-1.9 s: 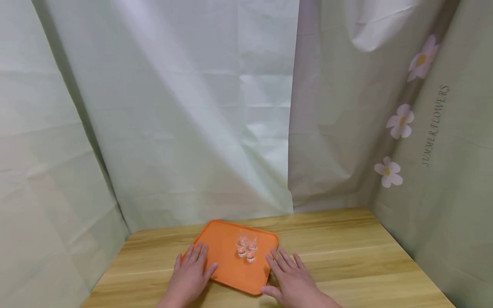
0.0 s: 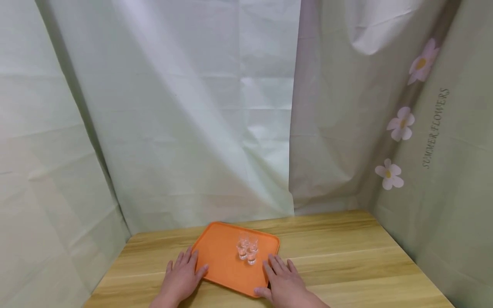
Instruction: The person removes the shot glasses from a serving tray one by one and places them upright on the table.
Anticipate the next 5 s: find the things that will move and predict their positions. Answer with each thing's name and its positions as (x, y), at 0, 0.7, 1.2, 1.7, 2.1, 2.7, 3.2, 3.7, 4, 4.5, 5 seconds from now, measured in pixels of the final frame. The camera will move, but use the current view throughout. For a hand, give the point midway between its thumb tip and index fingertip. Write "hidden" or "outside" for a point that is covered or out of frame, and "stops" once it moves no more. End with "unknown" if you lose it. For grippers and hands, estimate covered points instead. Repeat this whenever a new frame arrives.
orange serving tray: (231, 258) (232, 258) (233, 260) (236, 262) (237, 262) (237, 263) (242, 263) (246, 265) (249, 266) (256, 267) (260, 265)
left hand: (194, 261) (194, 263) (195, 267) (197, 272) (197, 267) (197, 266) (201, 273) (205, 281) (209, 283) (214, 286) (218, 285)
right hand: (250, 278) (253, 277) (255, 278) (258, 278) (261, 275) (262, 274) (267, 273) (273, 273) (277, 274) (285, 273) (289, 271)

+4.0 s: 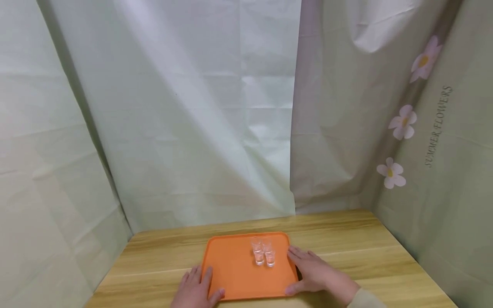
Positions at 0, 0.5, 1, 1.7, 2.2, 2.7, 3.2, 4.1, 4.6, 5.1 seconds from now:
orange serving tray: (250, 265) (257, 266) (261, 264) stops
left hand: (210, 283) (215, 285) (220, 284) (221, 282) (217, 277) (217, 272) (218, 271) (218, 273) (221, 276) (221, 276)
right hand: (278, 273) (287, 273) (291, 271) (294, 271) (294, 267) (290, 259) (284, 252) (278, 252) stops

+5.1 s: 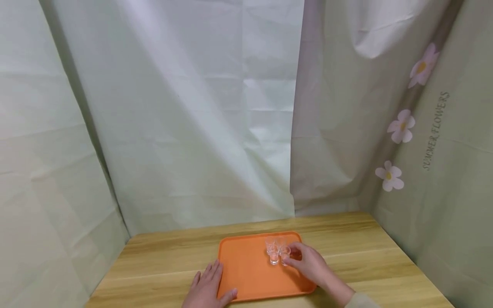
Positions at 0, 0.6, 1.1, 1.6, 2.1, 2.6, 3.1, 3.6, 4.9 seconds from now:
clear shot glass: (285, 257) (285, 257) (287, 258) (302, 253) (314, 244) (322, 236) stops
right hand: (277, 257) (276, 259) (279, 259) (290, 253) (304, 244) (312, 236) (314, 237) (314, 238) (302, 227)

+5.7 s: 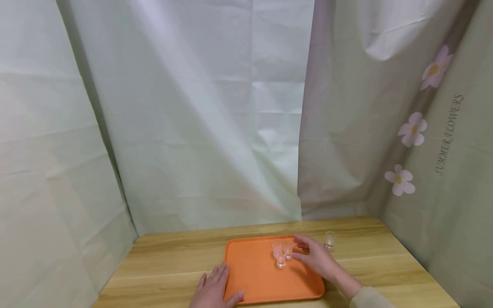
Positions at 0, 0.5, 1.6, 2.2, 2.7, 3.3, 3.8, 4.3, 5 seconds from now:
clear shot glass: (288, 251) (289, 250) (291, 250) (310, 251) (329, 251) (345, 250) (349, 246) (347, 243) (344, 241)
right hand: (284, 248) (281, 250) (283, 253) (300, 252) (318, 253) (334, 250) (339, 247) (339, 243) (336, 242)

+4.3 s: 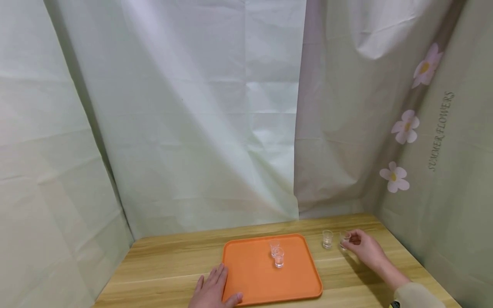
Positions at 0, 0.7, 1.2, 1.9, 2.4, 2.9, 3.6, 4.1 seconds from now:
right hand: (337, 241) (333, 240) (335, 239) (330, 228) (307, 236) (285, 248) (274, 254) (273, 256)

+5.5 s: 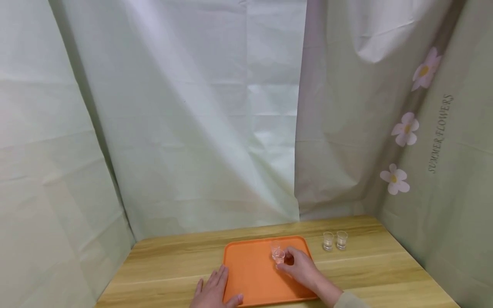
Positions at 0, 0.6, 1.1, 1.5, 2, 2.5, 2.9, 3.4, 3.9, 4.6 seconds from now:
clear shot glass: (280, 261) (282, 263) (287, 262) (294, 258) (308, 256) (320, 254) (326, 253) (333, 252) (337, 255) (338, 255)
right hand: (271, 264) (272, 264) (276, 265) (284, 260) (296, 256) (308, 254) (314, 251) (321, 252) (326, 256) (327, 257)

